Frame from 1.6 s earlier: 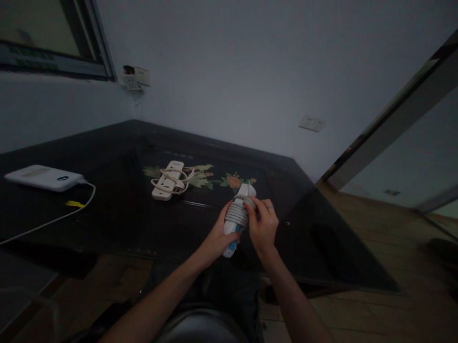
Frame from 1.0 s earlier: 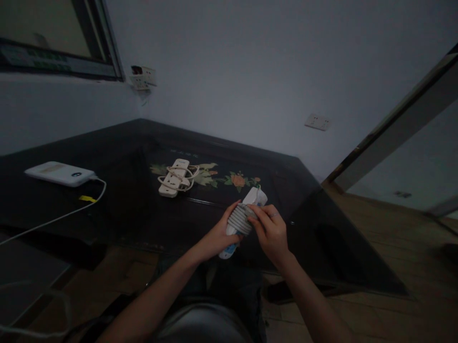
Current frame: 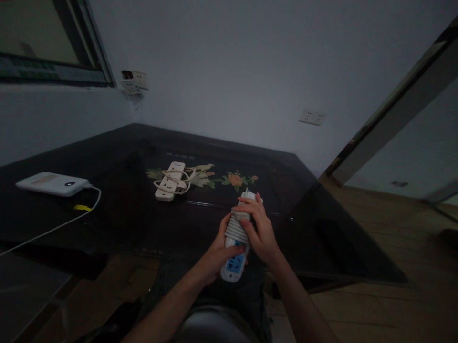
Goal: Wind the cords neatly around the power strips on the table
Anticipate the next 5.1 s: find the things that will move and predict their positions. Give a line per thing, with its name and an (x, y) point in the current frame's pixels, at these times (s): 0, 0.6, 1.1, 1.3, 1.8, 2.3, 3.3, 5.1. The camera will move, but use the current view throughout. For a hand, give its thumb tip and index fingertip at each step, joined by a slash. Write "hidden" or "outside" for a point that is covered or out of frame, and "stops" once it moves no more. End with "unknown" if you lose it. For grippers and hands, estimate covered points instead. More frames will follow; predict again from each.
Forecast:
white power strip with blue sockets: (239, 233) (239, 223) (247, 230) (238, 237) (263, 215) (281, 193) (280, 194) (280, 197)
left hand: (248, 246)/(232, 214) (242, 240)/(231, 211) (229, 235)/(234, 212) (225, 220)/(236, 214) (238, 210)/(236, 199) (224, 190)/(223, 182) (223, 200)/(227, 199) (173, 172)/(172, 170)
right hand: (242, 219)/(234, 211) (233, 258)/(254, 226) (236, 260)/(257, 228) (238, 266)/(254, 233) (260, 237)/(279, 216) (281, 204)/(291, 192) (279, 200)/(290, 193) (184, 186)/(187, 176)

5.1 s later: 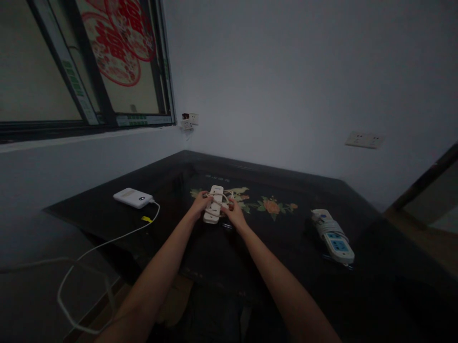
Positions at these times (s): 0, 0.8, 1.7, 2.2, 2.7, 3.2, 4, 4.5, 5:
cream power strip with cord: (214, 204) (269, 234) (264, 235) (264, 235) (267, 239) (263, 235) stops
left hand: (214, 195)/(213, 193) (266, 226)/(264, 214) (255, 214)/(258, 212) (281, 248)/(279, 237) (277, 218)/(275, 220) (239, 196)/(239, 207) (246, 211)/(247, 212) (254, 210)/(252, 211) (253, 200)/(253, 202)
right hand: (222, 209)/(226, 199) (274, 235)/(278, 224) (291, 228)/(288, 229) (281, 252)/(277, 240) (286, 238)/(283, 235) (288, 231)/(285, 234) (286, 207)/(284, 208) (273, 213)/(275, 204) (276, 214)/(274, 208)

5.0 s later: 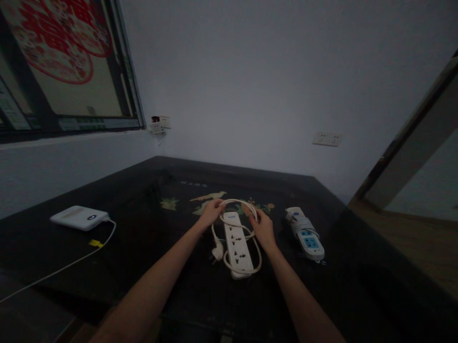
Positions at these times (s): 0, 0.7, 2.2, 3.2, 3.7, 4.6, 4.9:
left hand: (226, 205)/(228, 206) (227, 207)/(228, 210) (233, 207)/(230, 210) (235, 208)/(232, 211) (239, 210)/(236, 213) (244, 228)/(249, 221) (246, 248)/(252, 224)
right hand: (251, 216)/(249, 211) (256, 210)/(254, 215) (260, 200)/(264, 206) (245, 217)/(239, 211) (243, 222)/(242, 220) (285, 212)/(285, 218) (263, 224)/(267, 224)

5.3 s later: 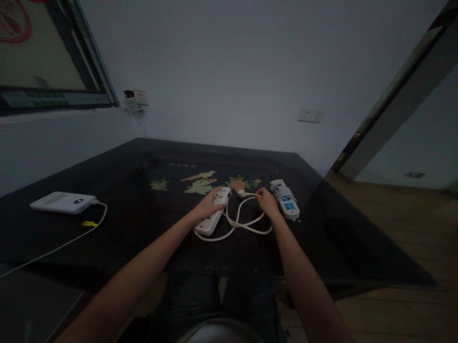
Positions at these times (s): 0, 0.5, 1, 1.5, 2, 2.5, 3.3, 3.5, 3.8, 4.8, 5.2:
cream power strip with cord: (213, 212) (214, 207) (213, 208) (211, 204) (209, 200) (205, 203) (201, 211) (200, 211) (198, 210) (188, 210) (189, 211)
left hand: (225, 206)/(223, 188) (223, 201)/(218, 184) (222, 200)/(217, 185) (219, 196)/(213, 182) (216, 191)/(212, 179) (214, 198)/(214, 181) (211, 209)/(216, 190) (209, 209)/(215, 189) (204, 211)/(214, 190) (235, 212)/(240, 210) (243, 218)/(242, 218)
right hand: (256, 195)/(257, 194) (258, 194)/(257, 194) (268, 180)/(258, 182) (253, 186)/(251, 187) (228, 224)/(224, 214) (241, 216)/(238, 216) (246, 201)/(242, 200) (245, 199)/(243, 200) (230, 214)/(233, 210) (270, 197)/(265, 196) (273, 210)/(266, 205)

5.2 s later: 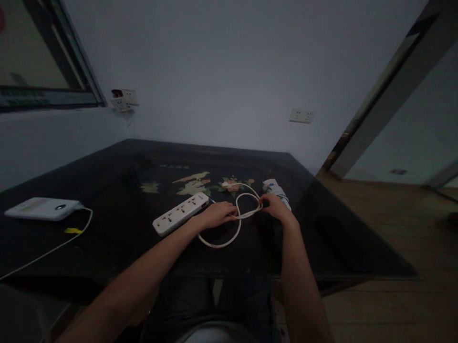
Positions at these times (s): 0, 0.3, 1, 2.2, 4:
left hand: (236, 218)/(235, 219) (235, 211)/(234, 210) (229, 193)/(232, 199) (211, 177)/(209, 177) (240, 223)/(241, 223)
right hand: (265, 210)/(258, 205) (257, 201)/(255, 198) (257, 186)/(254, 183) (220, 218)/(219, 215) unknown

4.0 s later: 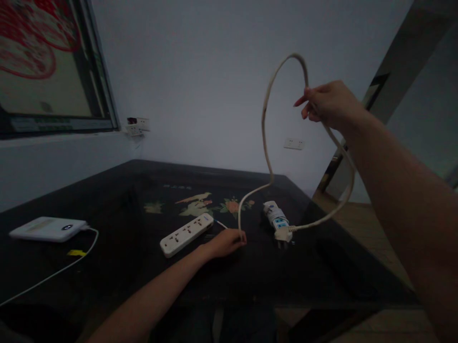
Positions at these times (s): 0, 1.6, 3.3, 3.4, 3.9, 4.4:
cream power strip with cord: (187, 234) hidden (189, 236) (187, 236) (166, 231) (215, 207)
left hand: (245, 245)/(246, 245) (224, 273)/(232, 242) (192, 242)/(189, 233) (189, 242)/(186, 231) (172, 234)/(179, 220) (220, 205)/(222, 201)

